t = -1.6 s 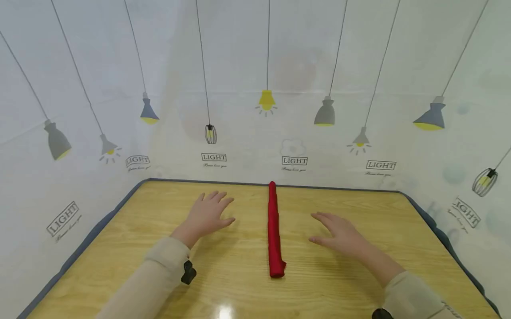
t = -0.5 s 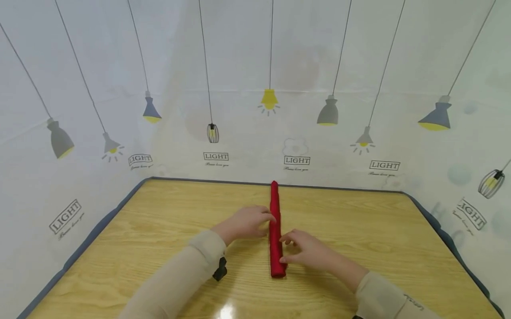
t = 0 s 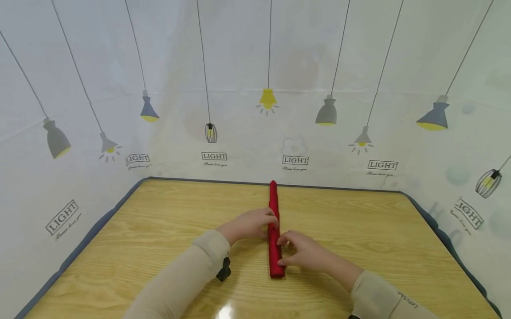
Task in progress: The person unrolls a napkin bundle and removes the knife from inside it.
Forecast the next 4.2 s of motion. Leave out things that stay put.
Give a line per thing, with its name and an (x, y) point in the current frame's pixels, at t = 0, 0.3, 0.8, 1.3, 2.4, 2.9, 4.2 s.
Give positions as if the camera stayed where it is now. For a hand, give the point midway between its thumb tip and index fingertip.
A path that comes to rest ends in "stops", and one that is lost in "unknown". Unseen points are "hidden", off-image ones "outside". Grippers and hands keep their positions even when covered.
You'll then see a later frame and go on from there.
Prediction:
red cloth napkin: (274, 232) (275, 232) (277, 232) (277, 233) (278, 232) (281, 233) (288, 233)
left hand: (273, 229) (275, 230) (276, 230) (276, 230) (278, 230) (283, 228) (291, 233)
right hand: (278, 249) (278, 248) (275, 250) (271, 250) (272, 251) (278, 247) (291, 250)

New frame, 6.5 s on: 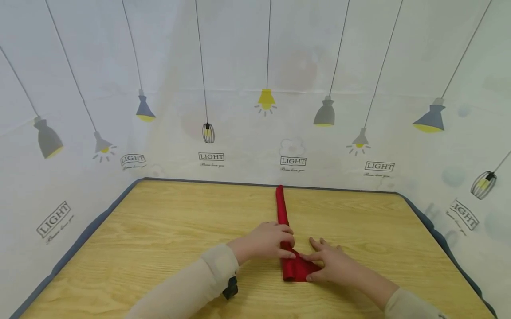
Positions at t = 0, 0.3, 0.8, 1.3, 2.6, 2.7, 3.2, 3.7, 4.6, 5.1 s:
red cloth napkin: (287, 243) (284, 246) (282, 247) (281, 250) (279, 249) (279, 249) (277, 249) (274, 249) (270, 249) (267, 248)
left hand: (292, 248) (287, 248) (282, 247) (282, 250) (275, 253) (274, 254) (267, 253) (266, 256) (256, 253) (253, 255)

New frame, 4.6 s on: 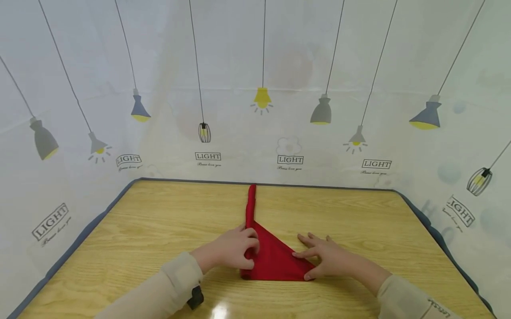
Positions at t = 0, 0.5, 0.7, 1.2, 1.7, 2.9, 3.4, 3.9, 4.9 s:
red cloth napkin: (267, 248) (264, 247) (262, 247) (259, 246) (256, 245) (250, 245) (248, 244) (245, 244) (242, 242)
left hand: (253, 252) (250, 255) (247, 252) (240, 251) (238, 255) (228, 255) (222, 253) (221, 256) (213, 256)

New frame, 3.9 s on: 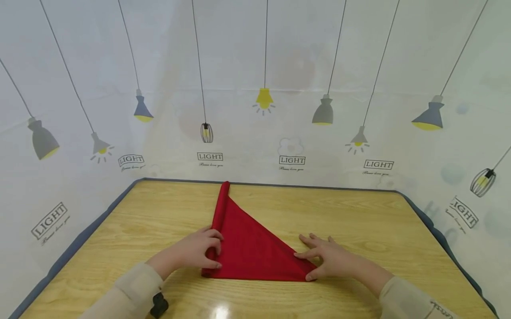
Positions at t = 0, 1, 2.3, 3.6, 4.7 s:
red cloth napkin: (247, 244) (243, 242) (238, 242) (231, 241) (229, 241)
left hand: (222, 256) (215, 256) (208, 253) (194, 247) (190, 248)

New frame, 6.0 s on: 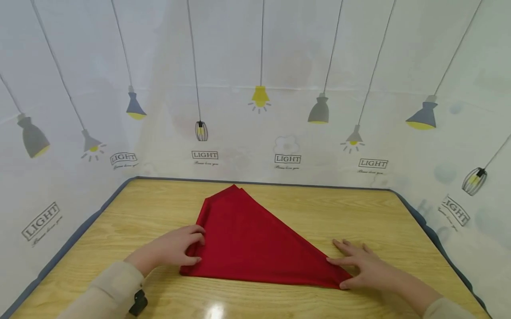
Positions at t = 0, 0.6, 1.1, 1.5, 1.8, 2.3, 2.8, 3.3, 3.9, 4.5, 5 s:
red cloth napkin: (249, 243) (259, 244) (263, 244) (266, 245) (267, 245) (269, 245) (268, 245) (266, 245) stops
iridescent table knife: hidden hidden (215, 209) (217, 211) (217, 211) (213, 215) (212, 217) (205, 217) (200, 219) (191, 224) (188, 226)
left hand: (205, 247) (209, 246) (210, 247) (213, 251) (212, 249) (210, 248) (206, 248) (201, 248) (197, 250) (191, 249) (186, 249)
right hand: (329, 266) (343, 268) (349, 269) (354, 270) (355, 271) (360, 271) stops

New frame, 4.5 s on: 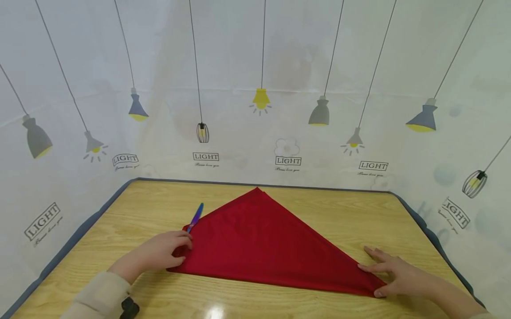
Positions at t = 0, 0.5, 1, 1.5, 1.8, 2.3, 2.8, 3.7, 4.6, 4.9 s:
iridescent table knife: (192, 225) (189, 227) (184, 228) (180, 229) (179, 229) (172, 229) (168, 229) (163, 230) stops
left hand: (192, 249) (187, 249) (183, 248) (181, 250) (178, 249) (173, 248) (172, 250) (161, 246) (165, 233) (168, 228)

